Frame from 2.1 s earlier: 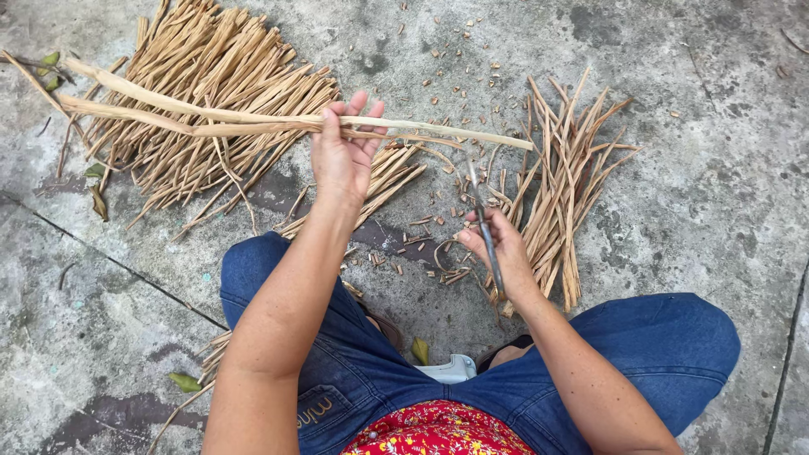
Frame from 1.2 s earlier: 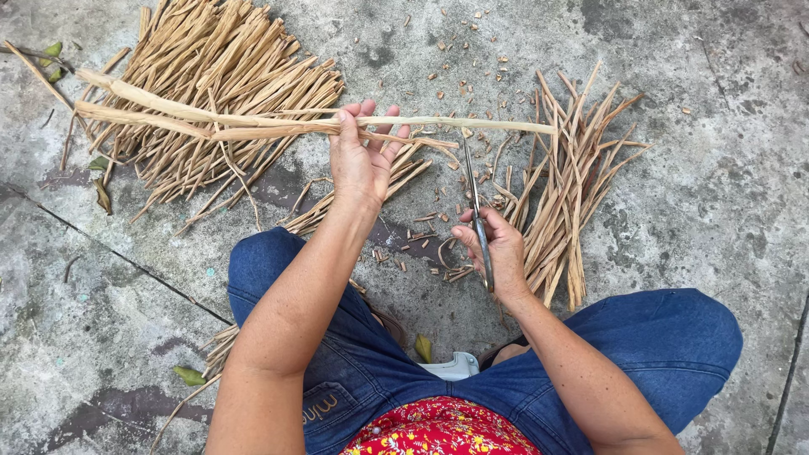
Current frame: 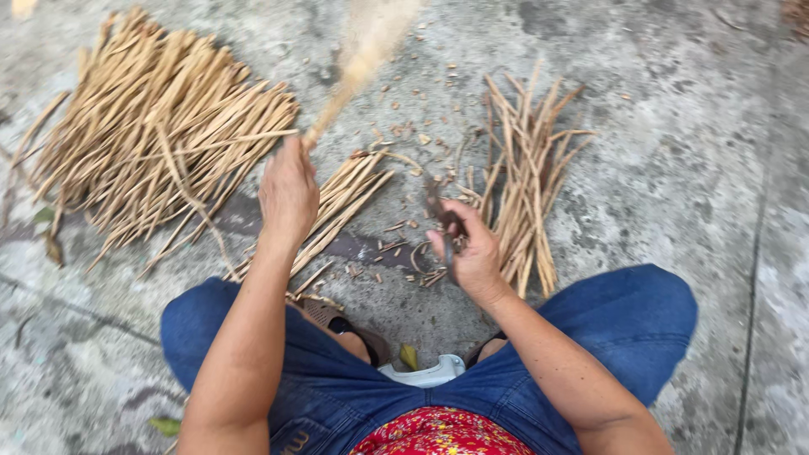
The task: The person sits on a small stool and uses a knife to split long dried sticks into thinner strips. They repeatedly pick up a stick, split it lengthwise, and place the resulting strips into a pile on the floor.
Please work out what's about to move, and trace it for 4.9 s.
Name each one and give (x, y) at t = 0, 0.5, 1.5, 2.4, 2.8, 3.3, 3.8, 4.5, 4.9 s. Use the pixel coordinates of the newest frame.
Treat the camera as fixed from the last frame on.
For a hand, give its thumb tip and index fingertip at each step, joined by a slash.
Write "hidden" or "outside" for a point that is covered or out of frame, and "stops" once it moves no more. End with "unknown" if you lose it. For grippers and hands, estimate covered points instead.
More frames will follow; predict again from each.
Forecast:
large metal scissors: (442, 225) (416, 226) (539, 217) (496, 222) (485, 216) (492, 186) (588, 158) (493, 204) (491, 201)
small bunch of dried stalks: (334, 107) (320, 236) (522, 212) hidden hidden hidden hidden hidden hidden
small bunch of dried stalks: hidden hidden (328, 222) (348, 236) (358, 234) (389, 120) (418, 218) (375, 202) (376, 204)
left hand: (303, 158)/(307, 153) (379, 234)/(385, 225) (313, 212)/(307, 207) (351, 245)/(348, 235) (367, 242)/(360, 229) (392, 147)/(395, 144) (406, 230)/(404, 233) (374, 212)/(378, 216) (373, 212)/(375, 222)
right hand: (425, 232)/(438, 203) (421, 243)/(428, 219) (526, 219)/(538, 218) (483, 233)/(495, 223) (473, 229)/(486, 217) (475, 200)/(487, 178) (531, 177)/(556, 148) (471, 238)/(482, 193) (470, 230)/(483, 200)

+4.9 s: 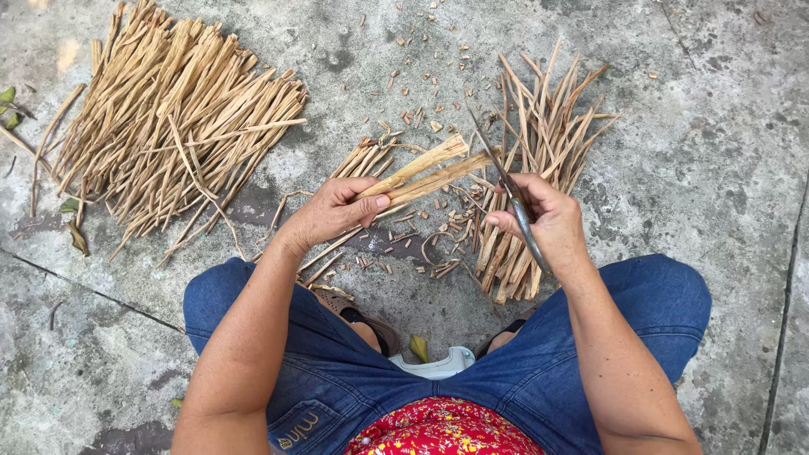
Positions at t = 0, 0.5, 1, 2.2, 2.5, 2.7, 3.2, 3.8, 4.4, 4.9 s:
large metal scissors: (508, 187) (532, 163) (575, 156) (480, 190) (472, 188) (479, 179) (490, 179) (476, 209) (525, 206) (566, 218)
small bunch of dried stalks: (389, 192) (299, 114) (261, 128) (273, 129) (288, 138) (300, 141) (251, 141) (328, 186) (497, 139) (539, 197)
left hand: (387, 201)/(389, 211) (309, 117)/(319, 94) (153, 124)/(143, 102) (154, 135)/(150, 115) (178, 128)/(173, 108) (196, 125)/(192, 103) (163, 126)/(155, 103) (406, 193)/(421, 184) (435, 173)/(443, 160) (337, 167)/(333, 156)
right hand: (486, 217)/(500, 187) (508, 179)/(511, 167) (550, 163)/(547, 158) (471, 198)/(462, 201) (465, 196)/(455, 197) (473, 188)/(460, 191) (478, 184)/(471, 192) (454, 210)/(473, 174) (519, 214)/(517, 206) (550, 218)/(561, 217)

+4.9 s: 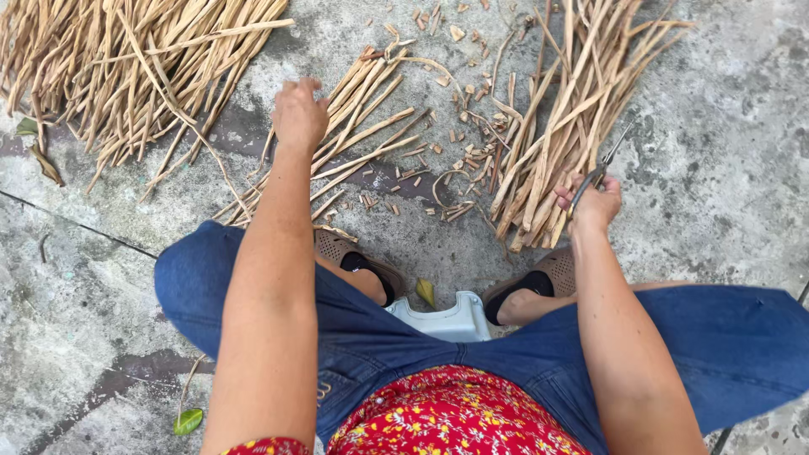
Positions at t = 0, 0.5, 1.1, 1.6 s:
large metal scissors: (598, 173) (565, 174) (548, 173) (537, 144)
small bunch of dried stalks: (322, 136) (322, 136) (368, 157) (385, 89)
left hand: (324, 102)/(318, 86) (369, 172)/(357, 144) (382, 172)/(381, 166) (396, 103)/(396, 98)
right hand: (578, 172)/(592, 171) (542, 183)/(554, 176) (526, 183)/(538, 174) (516, 158)/(527, 141)

